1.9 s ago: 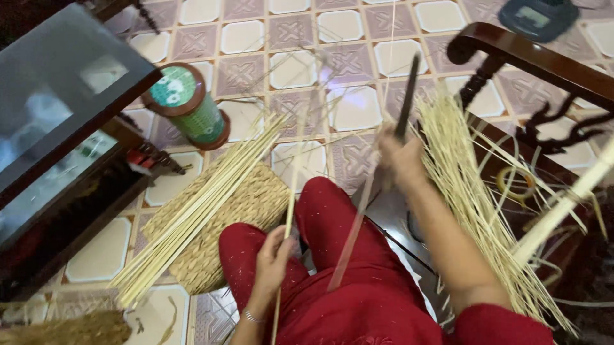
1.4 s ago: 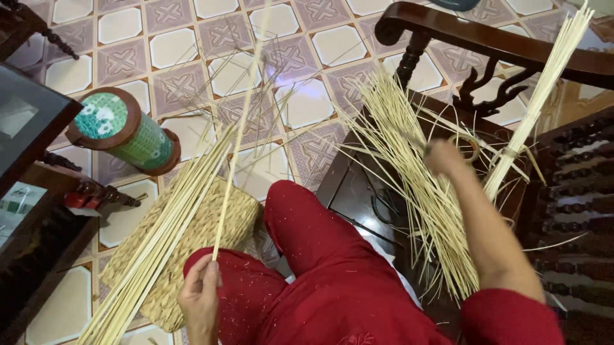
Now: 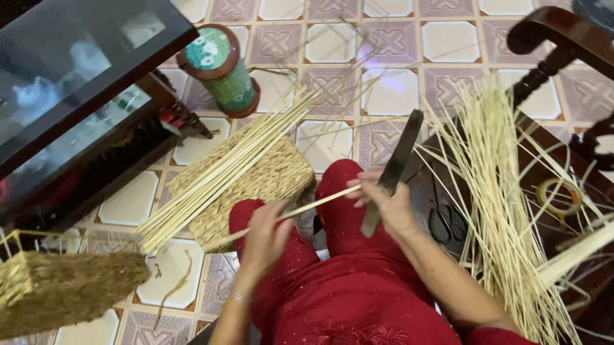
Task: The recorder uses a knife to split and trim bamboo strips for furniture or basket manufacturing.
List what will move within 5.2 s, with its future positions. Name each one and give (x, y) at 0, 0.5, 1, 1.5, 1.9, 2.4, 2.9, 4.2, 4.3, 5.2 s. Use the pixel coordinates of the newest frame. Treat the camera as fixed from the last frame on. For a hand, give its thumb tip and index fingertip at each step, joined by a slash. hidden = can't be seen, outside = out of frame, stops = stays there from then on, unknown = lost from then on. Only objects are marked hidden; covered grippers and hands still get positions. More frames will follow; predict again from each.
dark-bladed knife: (393, 172) (357, 202) (361, 225) (362, 236) (361, 239) (354, 231) (373, 237) (368, 230) (370, 228) (350, 235)
thin pale bamboo strip: (293, 213) (261, 220) (267, 217) (279, 216) (279, 214) (282, 216) (275, 231) (313, 237) (316, 236) (369, 227)
left hand: (291, 221)/(284, 201) (323, 210)/(323, 202) (327, 220)/(328, 215) (333, 231)/(335, 223) (339, 236)/(341, 226) (338, 231)/(341, 224) (343, 242)/(344, 234) (342, 237)/(345, 233) (343, 235)/(341, 236) (337, 234)/(337, 234)
right hand: (365, 181)/(361, 176) (375, 192)/(347, 176) (381, 223)/(343, 224) (385, 237)/(350, 240) (383, 243)/(355, 238) (376, 240)/(348, 227) (395, 248)/(344, 232) (389, 242)/(343, 225) (387, 239)/(341, 222) (372, 236)/(337, 229)

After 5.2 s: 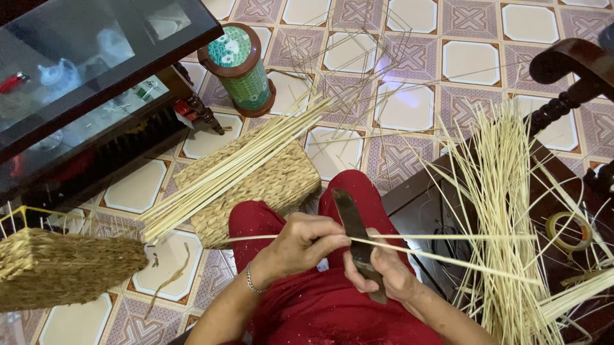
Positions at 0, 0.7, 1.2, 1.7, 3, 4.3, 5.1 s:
dark-bladed knife: (359, 243) (372, 233) (403, 144) (364, 136) (391, 167) (526, 199) (535, 177)
thin pale bamboo strip: (379, 238) (420, 217) (442, 198) (370, 102) (374, 162) (353, 159) hidden
left hand: (346, 242)/(346, 241) (335, 229)/(339, 224) (317, 175)/(328, 162) (333, 168)/(336, 169) (331, 220)/(334, 218) (333, 204)/(334, 199) (361, 199)/(362, 187)
right hand: (381, 247)/(346, 236) (390, 232)/(348, 208) (401, 152)/(397, 130) (361, 149)/(371, 107) (372, 177)/(368, 177) (518, 213)/(527, 209) (506, 179)/(515, 163)

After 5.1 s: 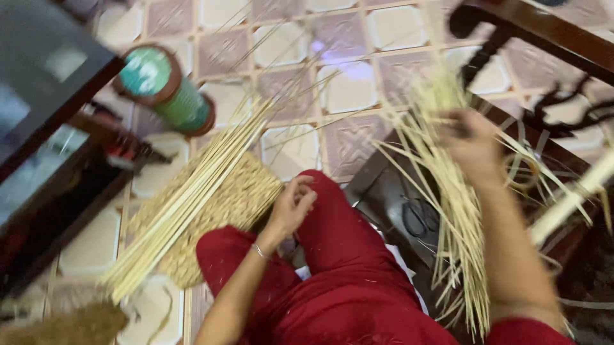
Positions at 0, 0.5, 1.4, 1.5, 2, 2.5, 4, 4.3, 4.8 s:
dark-bladed knife: (460, 127) (521, 230) (428, 180) (396, 183) (336, 177) (323, 128) (247, 205) (236, 215) (233, 226)
wide pale bamboo strip: hidden hidden (208, 203) (213, 220) (217, 215) (246, 189) (214, 209) (210, 216) (203, 228)
left hand: (312, 194)/(311, 181) (219, 201)/(217, 197) (226, 199)/(226, 196) (229, 201)/(232, 197) (234, 194)/(233, 188) (236, 199)/(237, 194) (216, 215)/(237, 194) (209, 222)/(230, 202) (203, 233)/(225, 219)
right hand: (436, 135)/(440, 118) (508, 233)/(514, 227) (421, 201)/(424, 187) (386, 195)/(386, 183) (333, 171)/(330, 167) (332, 119)/(315, 124) (275, 207)/(226, 191) (258, 220)/(207, 198) (253, 232)/(208, 209)

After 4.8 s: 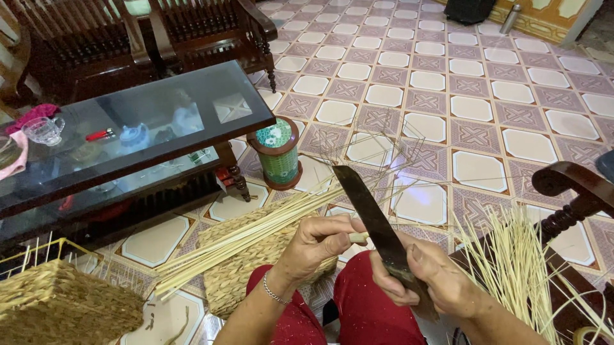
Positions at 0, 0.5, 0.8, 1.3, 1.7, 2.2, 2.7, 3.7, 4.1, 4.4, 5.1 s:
dark-bladed knife: (384, 240) (380, 241) (379, 234) (357, 191) (338, 200) (336, 202) (319, 193) (329, 187) (315, 174) (318, 172) (332, 168)
wide pale bamboo strip: (347, 238) (350, 244) (355, 246) (333, 210) (332, 204) (323, 192) (320, 180) (315, 171) (328, 173) (334, 170) (332, 168)
left hand: (349, 240)/(363, 239) (354, 251)/(365, 239) (365, 251)/(375, 242) (347, 218)/(328, 198) (341, 202)/(332, 199) (329, 191)/(322, 189) (330, 176)/(322, 167) (324, 157)/(315, 161) (336, 162)/(327, 170) (343, 162)/(334, 170) (341, 155)/(328, 163)
right hand: (412, 242)/(357, 226) (410, 253)/(365, 246) (410, 245)/(379, 252) (380, 204)/(358, 213) (356, 203)/(331, 209) (347, 201)/(325, 193) (331, 203)/(319, 190) (331, 199)/(320, 168) (323, 197)/(326, 174) (325, 199)/(336, 160) (333, 182)/(334, 168)

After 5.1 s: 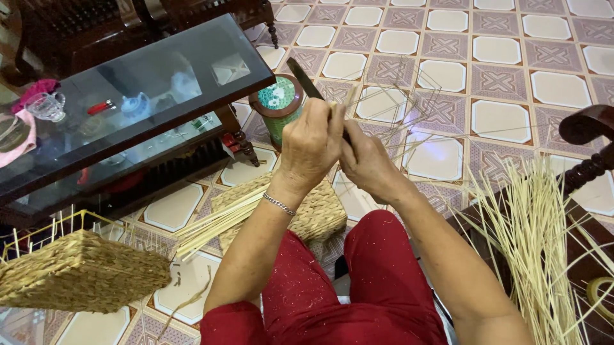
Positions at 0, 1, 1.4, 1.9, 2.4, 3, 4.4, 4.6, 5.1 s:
dark-bladed knife: (336, 125) (314, 157) (310, 160) (318, 142) (310, 187) (326, 156) (301, 188) (296, 182) (309, 173)
wide pale bamboo strip: (336, 125) (301, 143) (301, 137) (273, 139) (288, 134) (276, 140) (272, 158) (246, 175) (268, 203)
split pale bamboo strip: hidden hidden hidden hidden hidden hidden (306, 117) (239, 120) (275, 197)
left hand: (344, 109)/(330, 118) (303, 116)/(291, 122) (297, 129)/(310, 142) (268, 133)/(284, 144) (294, 133)/(305, 136) (289, 140)/(295, 145) (282, 155)/(289, 169) (268, 161)/(266, 160) (290, 204)/(272, 187)
right hand: (338, 140)/(338, 125) (317, 165)/(313, 157) (310, 168)/(309, 160) (318, 151)/(319, 156) (306, 189)/(304, 170) (321, 163)/(318, 158) (304, 195)/(300, 185) (307, 193)/(300, 181) (310, 183)/(302, 158)

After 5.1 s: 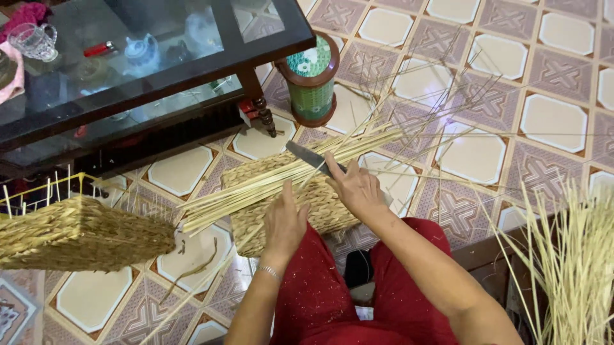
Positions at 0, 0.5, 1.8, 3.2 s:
dark-bladed knife: (334, 170) (372, 172) (472, 177) (463, 283)
wide pale bamboo strip: (283, 199) (334, 203) (299, 198) (372, 258)
split pale bamboo strip: (293, 194) (339, 198) (311, 194) (345, 235)
left hand: (309, 204)/(290, 182) (335, 203)/(335, 202) (308, 196)/(309, 194) (429, 273)/(430, 268)
right hand: (333, 181)/(328, 152) (376, 185)/(384, 152) (480, 175)/(466, 171) (501, 300)/(431, 256)

